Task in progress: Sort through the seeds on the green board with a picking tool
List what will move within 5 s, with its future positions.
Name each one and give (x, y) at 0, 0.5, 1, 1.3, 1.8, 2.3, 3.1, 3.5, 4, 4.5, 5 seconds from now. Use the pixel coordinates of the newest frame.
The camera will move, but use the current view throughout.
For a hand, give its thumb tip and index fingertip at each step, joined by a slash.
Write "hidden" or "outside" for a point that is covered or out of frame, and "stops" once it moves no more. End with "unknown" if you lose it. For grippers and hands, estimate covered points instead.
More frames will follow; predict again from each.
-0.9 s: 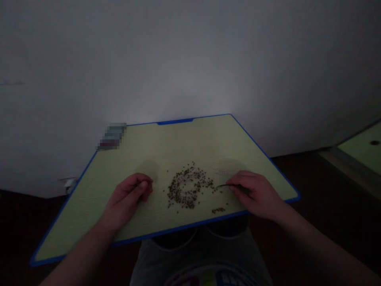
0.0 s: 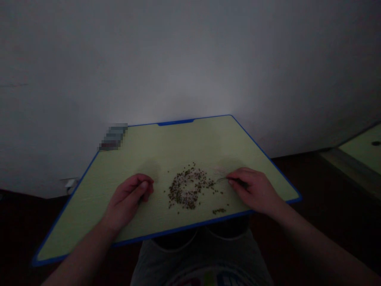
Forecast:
thin metal tweezers: (228, 179) (226, 184) (227, 181) (224, 183) (229, 173) (230, 171) (229, 174) (227, 176) (230, 185) (228, 180) (229, 187)
right hand: (232, 181)/(225, 180) (229, 186)/(222, 187) (231, 184)/(224, 184) (229, 185)/(222, 186) (232, 175)/(226, 175) (233, 174)/(228, 173) (233, 176)/(226, 176) (230, 177)/(224, 177) (235, 187)/(228, 187) (232, 181)/(225, 181) (234, 188)/(227, 188)

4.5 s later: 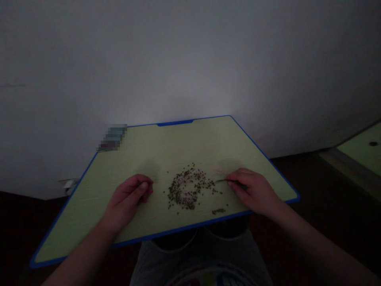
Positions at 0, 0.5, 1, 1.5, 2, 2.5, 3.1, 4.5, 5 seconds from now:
thin metal tweezers: (227, 180) (228, 187) (231, 179) (227, 180) (226, 184) (223, 185) (219, 191) (224, 176) (225, 174)
right hand: (231, 182)/(225, 182) (233, 188)/(227, 189) (235, 182)/(228, 181) (230, 182)/(224, 181) (230, 187)/(224, 188) (225, 187)/(219, 188) (222, 192)/(215, 193) (228, 179)/(221, 178) (229, 178)/(222, 176)

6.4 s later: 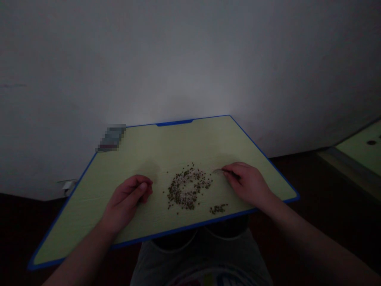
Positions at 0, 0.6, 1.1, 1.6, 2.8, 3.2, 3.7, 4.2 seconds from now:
thin metal tweezers: (223, 169) (226, 178) (228, 178) (224, 177) (227, 183) (215, 178) (226, 171) (225, 169)
right hand: (227, 173)/(221, 171) (230, 180)/(224, 180) (233, 180)/(227, 180) (228, 179)/(221, 179) (232, 185)/(225, 185) (219, 181)/(212, 179) (231, 173)/(225, 172) (228, 172)/(222, 171)

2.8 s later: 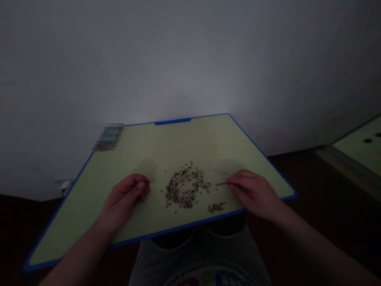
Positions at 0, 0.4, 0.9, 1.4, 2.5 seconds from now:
thin metal tweezers: (227, 184) (214, 179) (226, 171) (224, 170) (230, 181)
right hand: (232, 185)/(225, 185) (218, 181)/(212, 180) (231, 174)/(225, 172) (228, 172)/(222, 171) (234, 183)/(228, 182)

